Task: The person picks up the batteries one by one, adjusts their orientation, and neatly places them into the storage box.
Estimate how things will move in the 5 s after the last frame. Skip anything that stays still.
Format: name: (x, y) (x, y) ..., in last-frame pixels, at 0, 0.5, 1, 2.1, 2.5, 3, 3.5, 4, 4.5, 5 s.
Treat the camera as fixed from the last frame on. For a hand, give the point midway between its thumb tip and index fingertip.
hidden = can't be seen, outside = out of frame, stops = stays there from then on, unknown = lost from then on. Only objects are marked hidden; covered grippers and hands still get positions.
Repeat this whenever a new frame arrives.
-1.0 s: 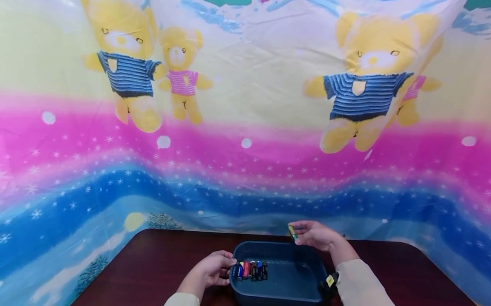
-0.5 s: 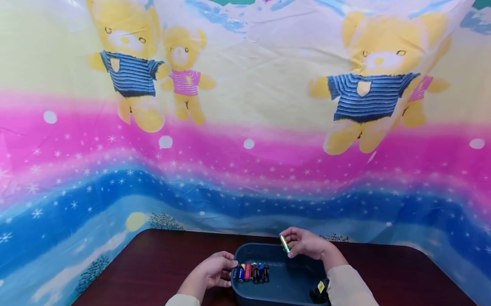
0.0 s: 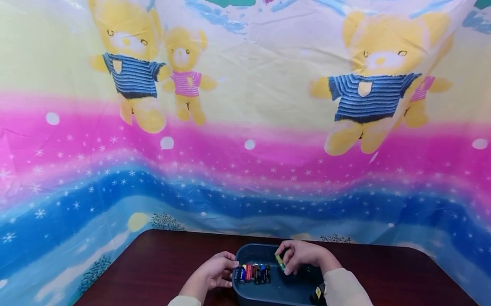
yellow-green battery: (281, 262) (277, 268) (273, 275) stops
black and green battery: hidden hidden hidden (345, 283) (344, 281) (343, 280) (344, 280) (344, 280) (345, 274) (345, 264)
right hand: (283, 263) (279, 270) (278, 272) (332, 254) (349, 280) (349, 283) (348, 284) (349, 284) (347, 278) (348, 267)

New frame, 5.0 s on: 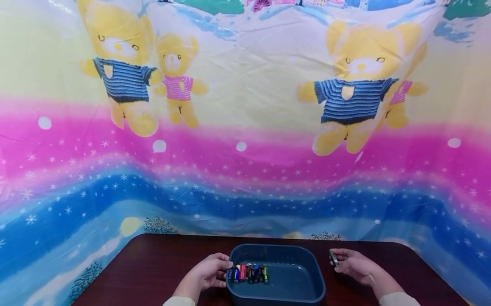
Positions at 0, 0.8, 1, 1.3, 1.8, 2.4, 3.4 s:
black and green battery: (334, 259) (328, 249) (326, 245) (322, 239) (307, 230) (285, 231) (275, 269)
right hand: (336, 262) (331, 252) (329, 248) (325, 242) (309, 232) (287, 232) (277, 270)

